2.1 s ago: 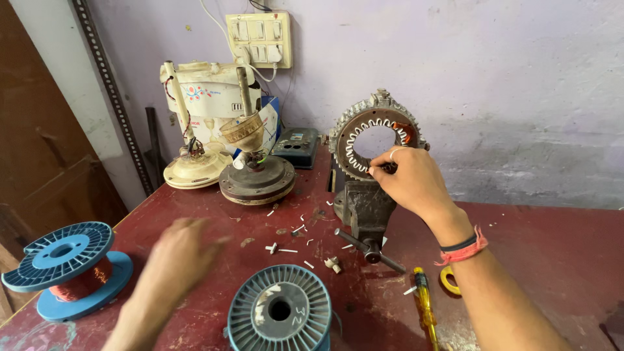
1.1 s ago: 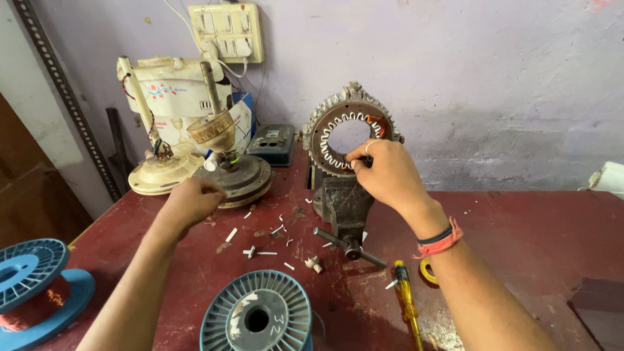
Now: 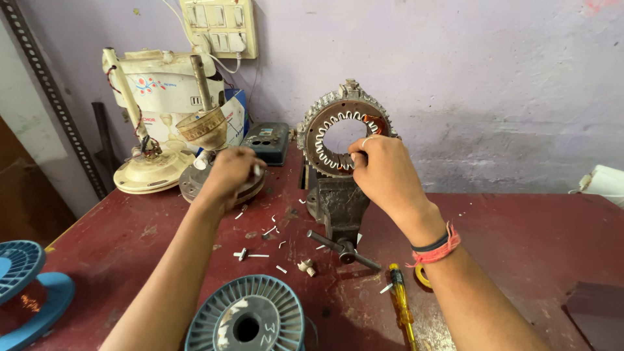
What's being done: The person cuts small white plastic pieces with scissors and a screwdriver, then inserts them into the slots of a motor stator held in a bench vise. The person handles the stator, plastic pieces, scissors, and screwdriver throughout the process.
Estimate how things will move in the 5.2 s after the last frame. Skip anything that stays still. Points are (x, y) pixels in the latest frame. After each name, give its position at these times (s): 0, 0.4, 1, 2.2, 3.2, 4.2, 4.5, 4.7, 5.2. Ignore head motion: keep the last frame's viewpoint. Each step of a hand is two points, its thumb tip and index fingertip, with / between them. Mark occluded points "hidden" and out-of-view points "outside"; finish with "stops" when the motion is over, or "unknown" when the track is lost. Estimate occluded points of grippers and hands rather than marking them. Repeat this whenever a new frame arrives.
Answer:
left hand: (250, 156)/(256, 156) (278, 133)/(289, 130) (279, 108)/(323, 123) (293, 112)/(333, 131) (290, 118)/(326, 143) (295, 115)/(330, 141) (293, 116)/(333, 135) (292, 113)/(336, 141) (289, 111)/(333, 130)
right hand: (357, 153)/(351, 150) (355, 153)/(348, 148) (348, 147)/(350, 143) (340, 161)/(339, 149) (342, 163)/(340, 158) (336, 196)/(338, 190) (351, 176)/(353, 163) (346, 178)/(346, 165) (349, 182)/(348, 172)

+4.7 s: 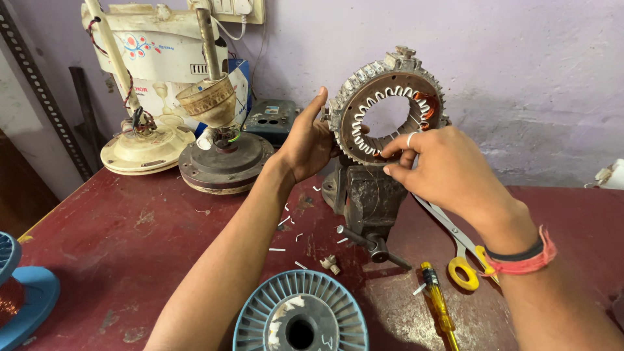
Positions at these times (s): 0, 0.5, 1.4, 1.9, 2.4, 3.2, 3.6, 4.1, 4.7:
left hand: (322, 89)/(368, 125) (319, 86)/(363, 112) (314, 91)/(350, 105) (378, 152)/(357, 118) (376, 154)/(356, 133) (378, 158)/(374, 141) stops
right hand: (388, 169)/(387, 154) (390, 174)/(387, 161) (400, 176)/(393, 161) (413, 138)/(446, 112) (393, 156)/(394, 122) (393, 153)/(392, 121) (388, 157)/(393, 126) (395, 154)/(391, 120) (398, 149)/(393, 121)

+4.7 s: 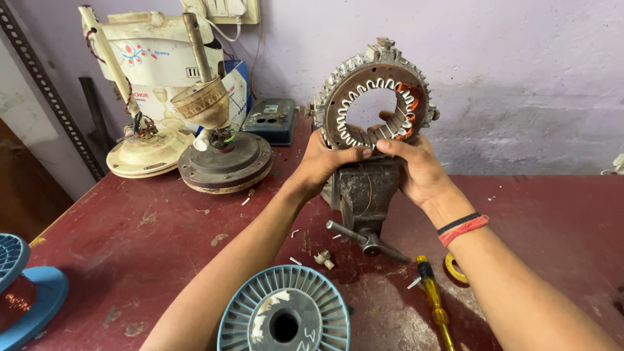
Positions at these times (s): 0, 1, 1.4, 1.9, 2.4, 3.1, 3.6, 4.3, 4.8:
small white plastic strip: hidden hidden hidden hidden (297, 111) (372, 122) (366, 131) (365, 136) (370, 150)
left hand: (367, 154)/(365, 138) (360, 148)/(363, 136) (365, 151)/(366, 143) (365, 155)/(367, 143) (304, 85)/(292, 86) (366, 117)/(377, 75) (359, 131)/(365, 75) (364, 120)/(362, 88) (338, 150)/(308, 89)
right hand: (384, 143)/(381, 115) (372, 151)/(379, 116) (373, 158)/(378, 122) (378, 157)/(377, 130) (376, 157)/(372, 133) (480, 98)/(484, 72) (373, 140)/(367, 125) (375, 151)/(377, 135) (378, 157)/(379, 148)

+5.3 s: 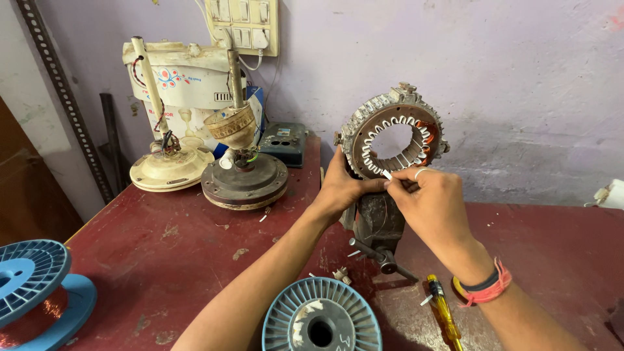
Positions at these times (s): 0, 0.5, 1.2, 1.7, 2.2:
right hand: (390, 180)/(395, 175) (384, 177)/(391, 174) (391, 176)/(392, 175) (390, 170)/(393, 172) (419, 152)/(417, 153)

